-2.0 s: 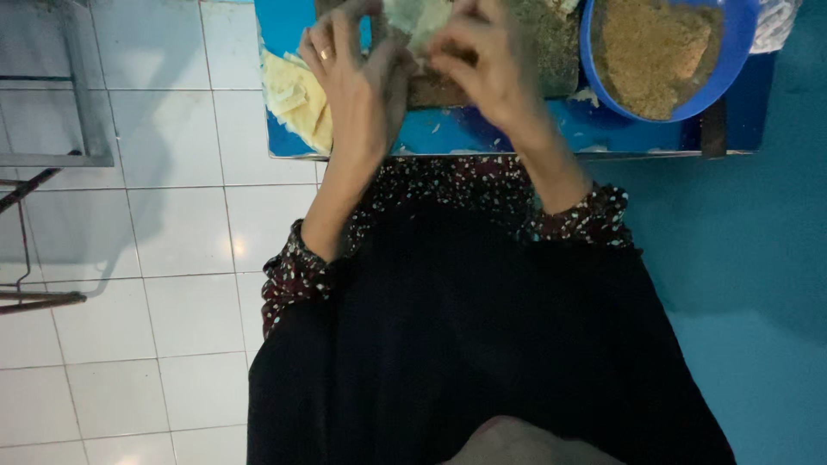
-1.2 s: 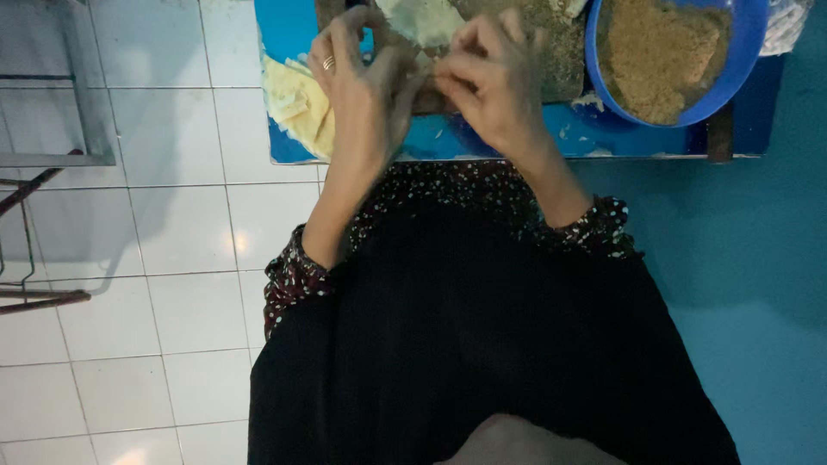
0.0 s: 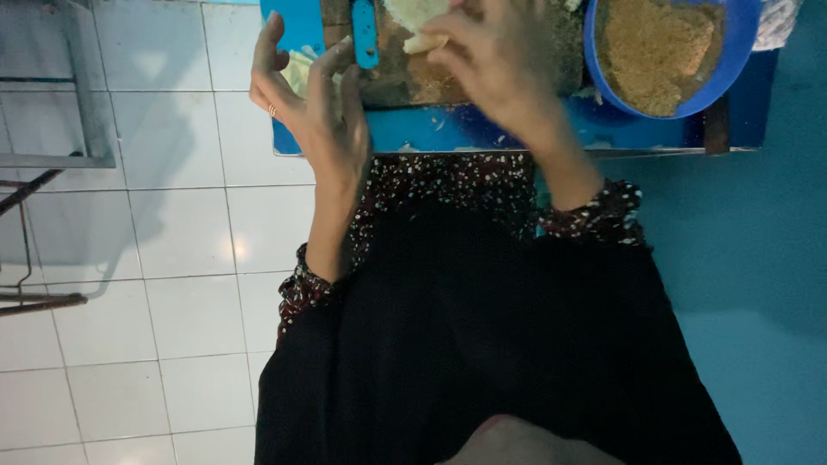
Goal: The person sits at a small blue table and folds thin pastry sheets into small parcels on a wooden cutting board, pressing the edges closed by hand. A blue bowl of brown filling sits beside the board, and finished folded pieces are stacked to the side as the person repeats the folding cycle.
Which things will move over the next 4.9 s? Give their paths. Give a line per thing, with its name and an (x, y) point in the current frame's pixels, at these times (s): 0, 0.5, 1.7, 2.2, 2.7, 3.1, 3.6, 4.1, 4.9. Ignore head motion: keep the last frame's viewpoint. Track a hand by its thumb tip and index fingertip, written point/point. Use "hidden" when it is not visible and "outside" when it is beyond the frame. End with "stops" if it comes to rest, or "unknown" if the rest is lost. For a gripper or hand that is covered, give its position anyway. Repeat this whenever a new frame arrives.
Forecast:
small pale pastry wrapper: (301, 72) (421, 77) (400, 70) (417, 67) (421, 67) (421, 66) (415, 66) (417, 77) (414, 75)
left hand: (349, 68)/(349, 46) (416, 85)/(406, 75) (397, 81)/(388, 74) (408, 97)/(412, 82) (418, 91)/(413, 82) (418, 88)/(414, 81) (416, 90)/(414, 80) (404, 87)/(395, 81) (398, 81)/(397, 78)
right hand: (429, 53)/(433, 32) (448, 77)/(438, 31) (412, 74)/(402, 51) unknown

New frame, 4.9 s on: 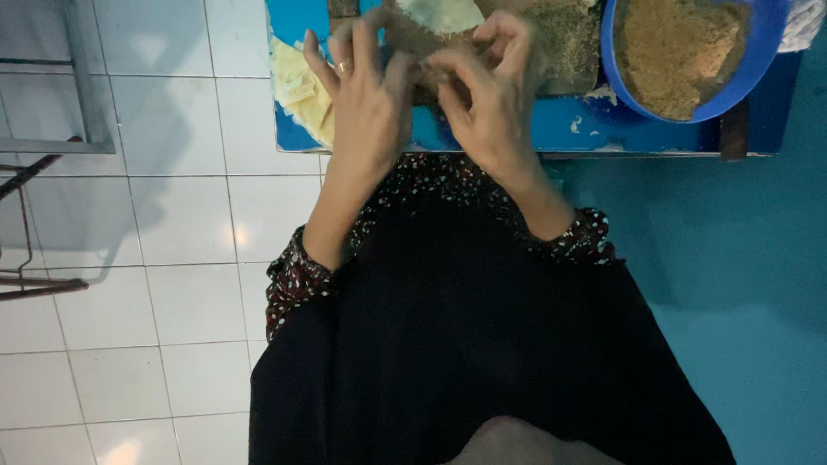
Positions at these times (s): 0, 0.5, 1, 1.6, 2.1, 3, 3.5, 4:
small pale pastry wrapper: (423, 70) (426, 64) (425, 48) hidden hidden hidden hidden hidden
large thin pastry sheet: (439, 13) (439, 13) (439, 13) (439, 13) (439, 13) (471, 6) (445, 50) (484, 11)
yellowish pastry scrap: hidden hidden (319, 67) (436, 71) hidden hidden hidden hidden
left hand: (405, 75)/(405, 72) (412, 72)/(413, 69) (360, 69)/(367, 43) (424, 76)/(415, 58) (385, 35)/outside outside (400, 40)/(407, 19) (448, 28)/(450, 5)
right hand: (439, 79)/(440, 71) (438, 76)/(441, 70) (425, 20)/(431, 17) (450, 71)/(444, 69) unknown

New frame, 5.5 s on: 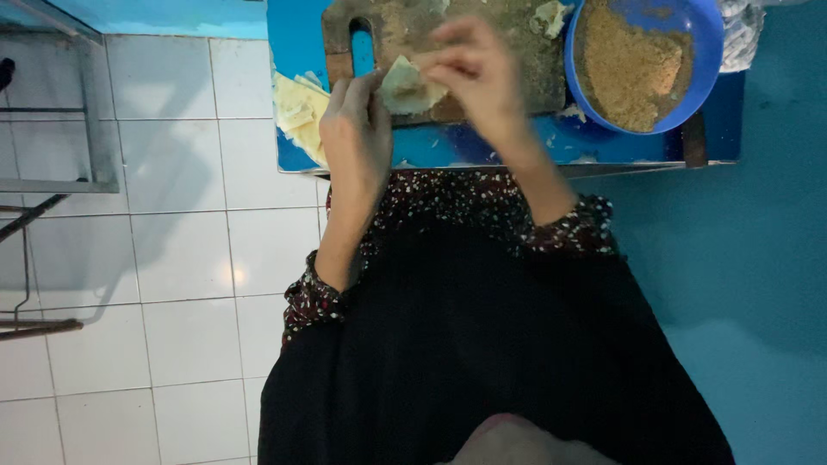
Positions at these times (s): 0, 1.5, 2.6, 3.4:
left hand: (373, 97)/(378, 72) (401, 93)/(396, 69) (404, 94)/(400, 90) (396, 103)/(400, 84)
right hand: (432, 68)/(430, 48) (434, 82)/(432, 67) (430, 98)/(426, 85) (424, 95)/(433, 85)

